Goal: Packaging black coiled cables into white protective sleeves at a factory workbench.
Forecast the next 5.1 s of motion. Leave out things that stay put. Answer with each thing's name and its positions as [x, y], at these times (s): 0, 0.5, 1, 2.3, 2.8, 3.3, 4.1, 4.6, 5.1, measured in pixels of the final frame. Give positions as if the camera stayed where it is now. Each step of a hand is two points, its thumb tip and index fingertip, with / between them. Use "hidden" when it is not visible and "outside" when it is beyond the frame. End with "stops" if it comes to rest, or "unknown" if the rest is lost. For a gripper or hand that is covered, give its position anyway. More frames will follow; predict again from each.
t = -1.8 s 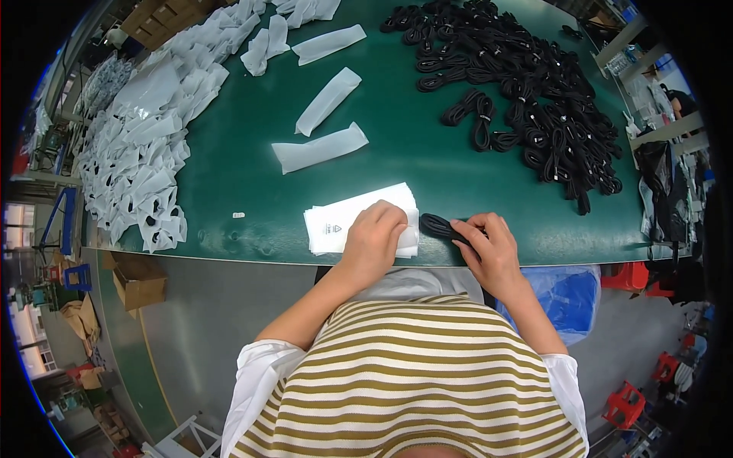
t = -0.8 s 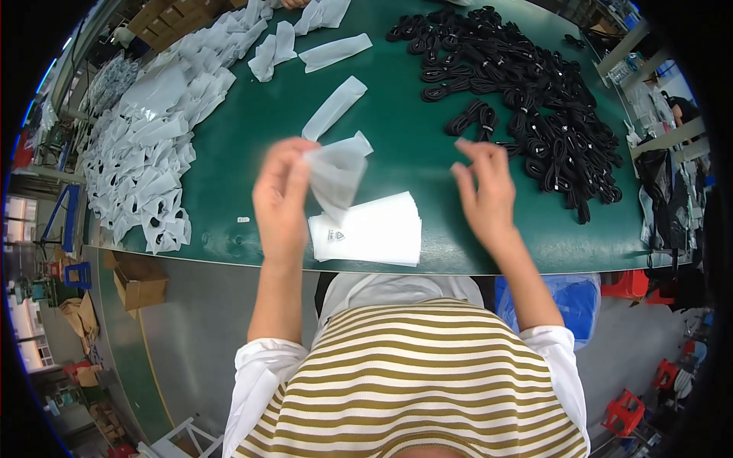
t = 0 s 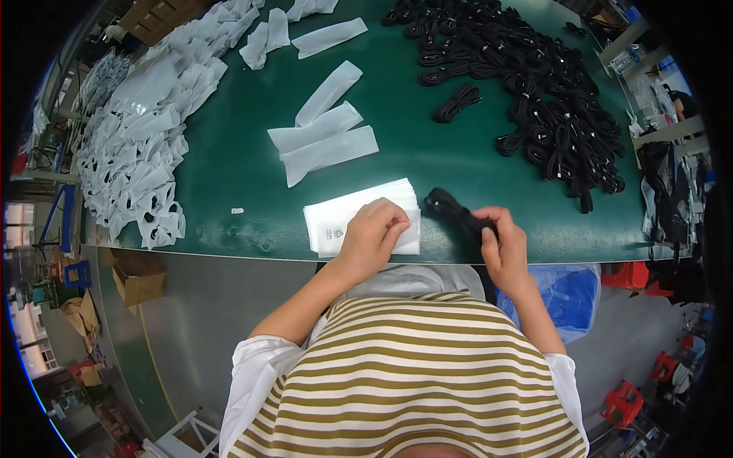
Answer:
black coiled cable: [460, 218] [448, 238] [458, 219] [377, 183] hidden hidden hidden hidden hidden
black coiled cable: [457, 103] [457, 103] [457, 103] [457, 103] [450, 101] [460, 215] [394, 200] hidden hidden
white protective sleeve: [330, 153] [330, 153] [330, 153] [330, 153] [330, 153] [330, 153] [330, 153] [330, 153] [337, 132]
white protective sleeve: [359, 213] [366, 213] [353, 209] [370, 192] [296, 114] stops
white protective sleeve: hidden hidden hidden hidden hidden [361, 215] [383, 199] [374, 159] [333, 161]
left hand: [404, 227]/[401, 224] [408, 232]/[406, 228] [394, 225]/[395, 221] [355, 176]/[358, 173] [376, 174]/[370, 158] [406, 229]/[403, 226] [377, 191]/[375, 190] [354, 123]/[370, 116] [331, 188]/[320, 156]
right hand: [485, 227]/[479, 213] [465, 229]/[451, 231] [484, 215]/[464, 218] [410, 208]/[407, 188] [468, 112]/[457, 98] [467, 222]/[461, 202] [446, 207]/[439, 188] [448, 173]/[438, 156] [354, 138]/[353, 130]

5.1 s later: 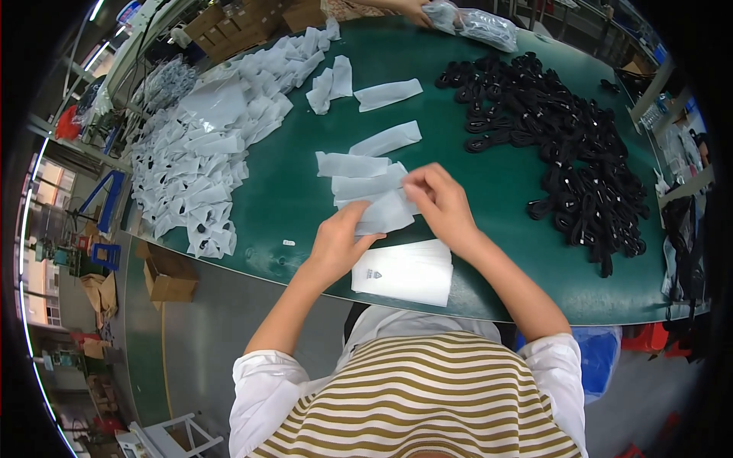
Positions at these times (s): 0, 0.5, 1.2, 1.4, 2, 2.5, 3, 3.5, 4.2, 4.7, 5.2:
black coiled cable: hidden hidden hidden hidden [469, 131] [473, 161] [482, 258] [476, 273] hidden hidden hidden
black coiled cable: hidden hidden hidden hidden hidden hidden [580, 252] [580, 252] [585, 245] [499, 262] [481, 285]
white protective sleeve: [369, 184] [388, 152] [385, 54] hidden hidden hidden hidden hidden hidden hidden hidden
white protective sleeve: [386, 140] [390, 135] [385, 54] hidden hidden hidden hidden hidden hidden hidden hidden
white protective sleeve: [391, 187] [396, 174] [391, 69] hidden hidden hidden hidden hidden hidden hidden hidden
white protective sleeve: [384, 213] [397, 200] [387, 92] [375, 43] [375, 43] [375, 43] [375, 43] hidden hidden hidden hidden
white protective sleeve: hidden hidden hidden hidden hidden hidden [408, 261] [428, 259] [400, 186] [403, 177] [403, 177]
white protective sleeve: hidden hidden hidden hidden hidden hidden hidden hidden hidden [408, 261] [424, 265]
left hand: [378, 236]/[373, 206] [387, 205]/[395, 153] [403, 115]/[398, 79] [419, 212]/[424, 153] [411, 294]/[431, 256] [435, 266]/[438, 253] [439, 263]/[438, 260] [451, 271]/[450, 270] [406, 174]/[402, 166] [450, 271]/[447, 267] [453, 275]/[452, 272]
right hand: [404, 196]/[405, 188] [419, 158]/[419, 150] [502, 126]/[501, 109] [464, 91]/[464, 71] [471, 163]/[470, 136] [470, 169]/[477, 154] [491, 270]/[485, 246] [475, 275]/[473, 256] [579, 254]/[590, 238] [498, 269]/[503, 241] [477, 290]/[476, 268]

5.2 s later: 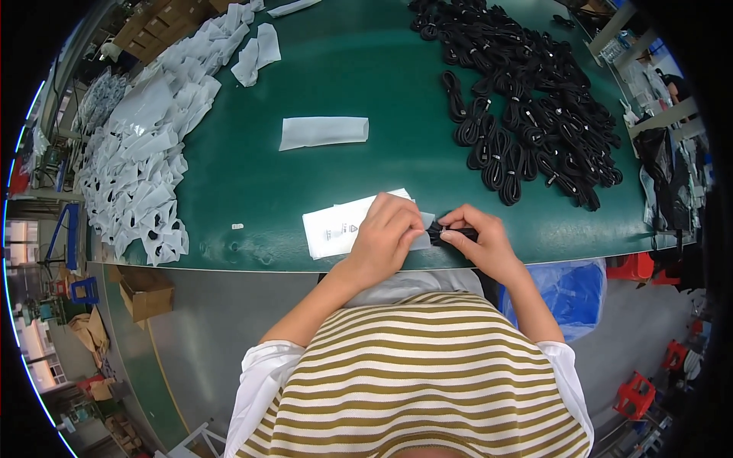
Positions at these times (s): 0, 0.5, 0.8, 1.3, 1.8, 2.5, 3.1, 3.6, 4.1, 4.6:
black coiled cable: [511, 175] [511, 175] [504, 166] [484, 193] [451, 237] [415, 237] hidden hidden hidden hidden
black coiled cable: hidden hidden hidden [463, 147] [463, 147] [463, 147] [474, 151] [458, 208] [443, 241] hidden
white protective sleeve: [376, 223] [372, 184] [313, 140] [325, 145] stops
white protective sleeve: hidden hidden hidden [358, 223] [365, 222] [367, 224] [319, 154] [320, 165] stops
white protective sleeve: hidden hidden hidden hidden hidden hidden hidden [357, 223] [372, 223] [344, 183]
left hand: [414, 227]/[412, 225] [344, 170]/[346, 171] [322, 130]/[317, 121] [406, 227]/[404, 222] [405, 225]/[401, 222] [399, 230]/[394, 226] [330, 152]/[322, 144] [403, 232]/[400, 227] [408, 233]/[406, 231] [325, 168]/[324, 172]
right hand: [444, 239]/[438, 216] [444, 207]/[443, 181] [494, 173]/[498, 156] [497, 211]/[498, 195] [463, 240]/[460, 227] [433, 246]/[425, 232] [465, 161]/[467, 143] [473, 220]/[472, 204] [447, 248]/[438, 231] [458, 205]/[456, 182]

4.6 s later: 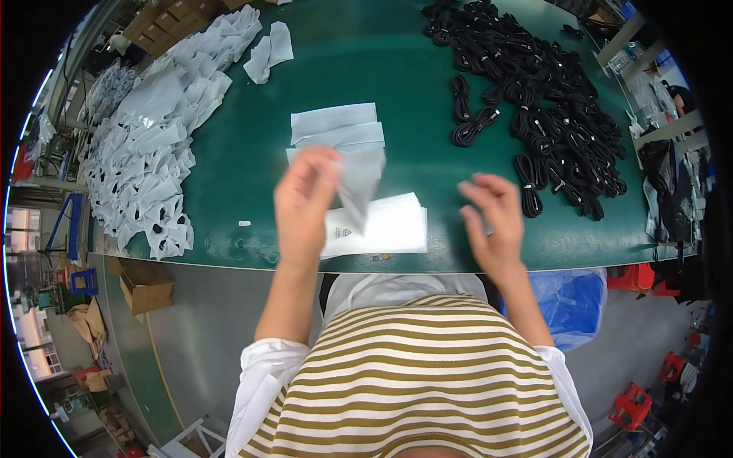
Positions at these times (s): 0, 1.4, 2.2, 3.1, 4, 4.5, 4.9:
black coiled cable: [528, 185] [447, 248] hidden hidden hidden hidden hidden
black coiled cable: [474, 127] [474, 127] [483, 128] [465, 209] [454, 235] [444, 241] hidden
white protective sleeve: [357, 183] [322, 123] stops
white protective sleeve: hidden [382, 221] [303, 144] [326, 146] stops
white protective sleeve: hidden hidden hidden [366, 225] [368, 226] [392, 214] [391, 213]
left hand: [336, 168]/[335, 171] [418, 237]/[416, 233] [272, 119]/[279, 115] [418, 234]/[417, 230] [413, 233]/[412, 228] [416, 231]/[413, 229] [405, 205]/[401, 204]
right hand: [466, 210]/[465, 186] [452, 253]/[444, 238] [471, 147]/[478, 137] [470, 220]/[467, 196] [462, 247]/[456, 226] [435, 253]/[439, 229] [410, 241]/[414, 222]

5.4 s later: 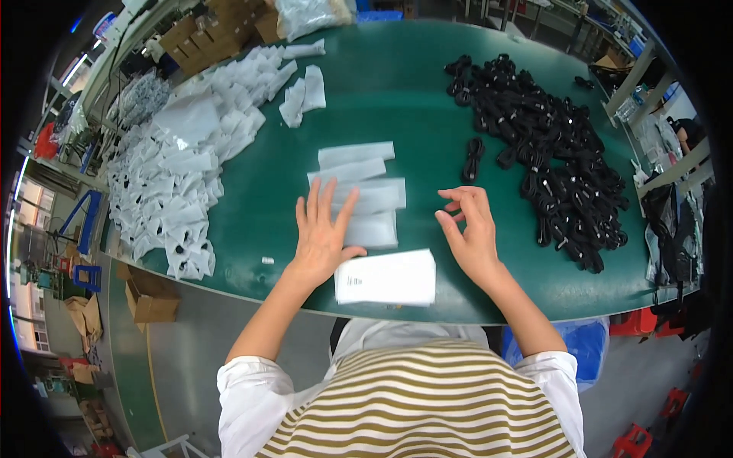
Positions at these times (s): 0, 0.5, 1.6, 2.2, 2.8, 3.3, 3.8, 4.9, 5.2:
black coiled cable: hidden hidden hidden [461, 283] [457, 291] [449, 293] [424, 271] hidden hidden
black coiled cable: hidden hidden hidden hidden hidden hidden hidden [479, 254] [465, 279]
white protective sleeve: [361, 230] [350, 137] [342, 123] stops
white protective sleeve: hidden hidden [381, 274] [379, 275] [385, 275] [395, 279] [409, 271] [350, 193] [350, 193]
left hand: [358, 246]/[359, 197] [352, 159]/[353, 120] [424, 287]/[423, 284] [415, 278]/[413, 277] [419, 277]/[420, 274] [431, 281]/[428, 281] [423, 257]/[424, 260] [426, 291]/[425, 285] [428, 287]/[425, 284]
right hand: [438, 218]/[442, 199] [570, 198]/[584, 183] [563, 181]/[569, 185] [474, 286]/[476, 274] [470, 298]/[472, 286] [449, 293]/[452, 281] [424, 286]/[434, 268] [485, 267]/[487, 244] [475, 294]/[470, 272]

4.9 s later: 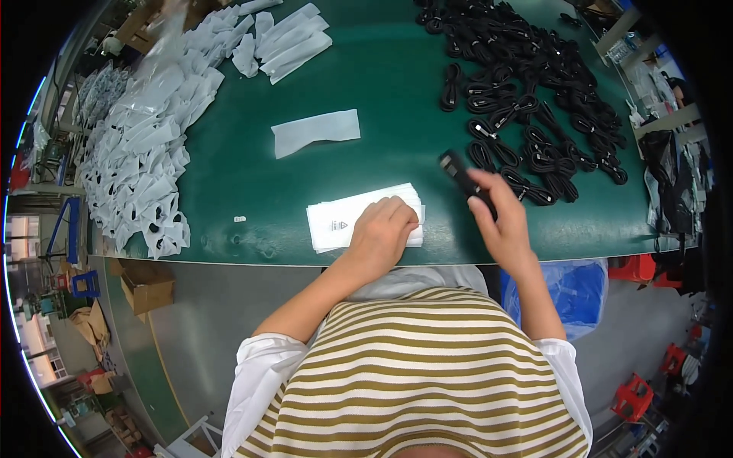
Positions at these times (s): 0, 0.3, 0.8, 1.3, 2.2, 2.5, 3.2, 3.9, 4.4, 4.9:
black coiled cable: [467, 183] [454, 211] [447, 224] [441, 230] hidden hidden hidden hidden hidden hidden
black coiled cable: hidden [487, 173] [487, 173] [487, 173] [472, 187] [455, 221] [418, 217] hidden hidden hidden
black coiled cable: [527, 188] [527, 188] [527, 188] [527, 188] [527, 188] [527, 188] [527, 188] [516, 190] [456, 221] [454, 222]
white protective sleeve: [362, 216] [363, 216] [364, 217] [379, 225] [336, 138] stops
white protective sleeve: hidden hidden hidden hidden [363, 215] [362, 215] [372, 200] [310, 139] stops
left hand: [413, 228]/[410, 221] [414, 223]/[410, 219] [407, 221]/[403, 217] [413, 221]/[409, 219] [410, 227]/[409, 219] [404, 222]/[403, 217] [394, 213]/[389, 212] [403, 213]/[400, 199] [407, 221]/[404, 218] [408, 224]/[408, 224]
right hand: [476, 197]/[475, 171] [467, 228]/[459, 203] [461, 236]/[450, 216] [440, 234]/[437, 213] [490, 201]/[489, 189] [476, 231]/[471, 220] [425, 238]/[423, 209] [519, 196]/[522, 187] [462, 228]/[461, 212] [457, 235]/[455, 217]

